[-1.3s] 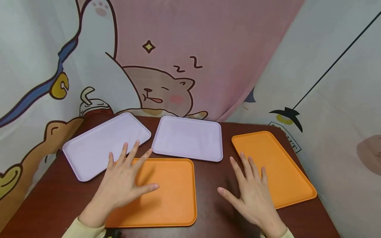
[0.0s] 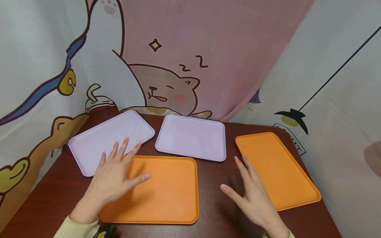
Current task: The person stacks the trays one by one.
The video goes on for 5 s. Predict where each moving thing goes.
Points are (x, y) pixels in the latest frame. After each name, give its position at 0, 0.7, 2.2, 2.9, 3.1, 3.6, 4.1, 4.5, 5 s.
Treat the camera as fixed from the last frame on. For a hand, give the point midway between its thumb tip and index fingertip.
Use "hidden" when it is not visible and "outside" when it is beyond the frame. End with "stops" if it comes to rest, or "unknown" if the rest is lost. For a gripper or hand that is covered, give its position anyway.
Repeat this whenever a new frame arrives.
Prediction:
orange plastic tray: (154, 188) (154, 188) (154, 188) (154, 188) (154, 188) (152, 188) (155, 186) (157, 186) (166, 185)
left hand: (149, 159) (136, 160) (124, 162) (122, 165) (122, 167) (122, 169) (121, 169) (121, 168) (128, 165)
right hand: (233, 170) (230, 169) (211, 174) (204, 178) (203, 178) (201, 179) (203, 179) (208, 180) (217, 178)

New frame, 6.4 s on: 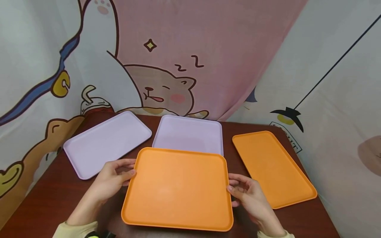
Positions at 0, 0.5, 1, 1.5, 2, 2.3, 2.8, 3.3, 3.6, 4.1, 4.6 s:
left hand: (141, 166) (143, 167) (144, 167) (146, 168) (147, 169) (148, 170) stops

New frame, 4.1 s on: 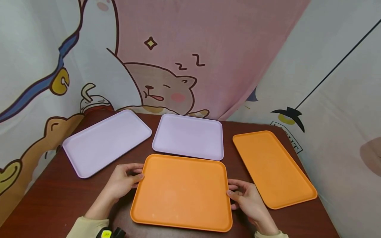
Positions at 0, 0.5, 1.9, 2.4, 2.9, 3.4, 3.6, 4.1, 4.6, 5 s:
left hand: (148, 171) (149, 171) (149, 172) (150, 171) (150, 171) (148, 165) (147, 160) (149, 147) (153, 140) (156, 137)
right hand: (231, 186) (231, 187) (230, 189) (230, 189) (230, 189) (236, 185) (236, 182) (237, 173) (236, 161) (232, 153)

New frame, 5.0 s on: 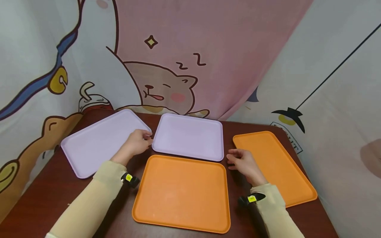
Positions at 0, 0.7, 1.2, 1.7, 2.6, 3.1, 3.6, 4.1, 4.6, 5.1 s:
lavender plastic tray: (189, 136) (189, 136) (190, 136) (190, 136) (190, 135) (190, 136) (190, 139) (190, 143) (190, 148) (188, 154)
left hand: (156, 137) (160, 132) (159, 133) (158, 133) (159, 132) (158, 133) (156, 135) (155, 139) (153, 144) (151, 150)
right hand: (232, 154) (229, 146) (227, 147) (227, 147) (229, 145) (230, 147) (232, 151) (234, 156) (235, 162) (233, 168)

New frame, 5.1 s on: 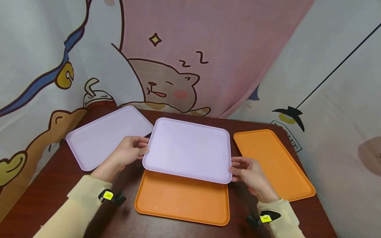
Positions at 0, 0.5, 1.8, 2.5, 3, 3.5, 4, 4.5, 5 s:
lavender plastic tray: (189, 149) (189, 156) (188, 170) (188, 176) (187, 180) (186, 181) (186, 183) stops
left hand: (153, 145) (153, 152) (151, 168) (150, 174) (149, 179) (149, 181) (149, 182) stops
right hand: (233, 164) (234, 171) (234, 185) (233, 192) (232, 195) (232, 197) (232, 198) stops

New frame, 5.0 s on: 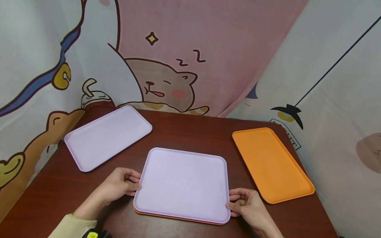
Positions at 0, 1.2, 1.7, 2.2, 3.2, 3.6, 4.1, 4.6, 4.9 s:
left hand: (145, 184) (144, 182) (140, 175) (126, 167) (91, 162) (81, 161) stops
right hand: (230, 199) (232, 197) (234, 188) (229, 170) (198, 135) (179, 134) (164, 130) (156, 128) (155, 128)

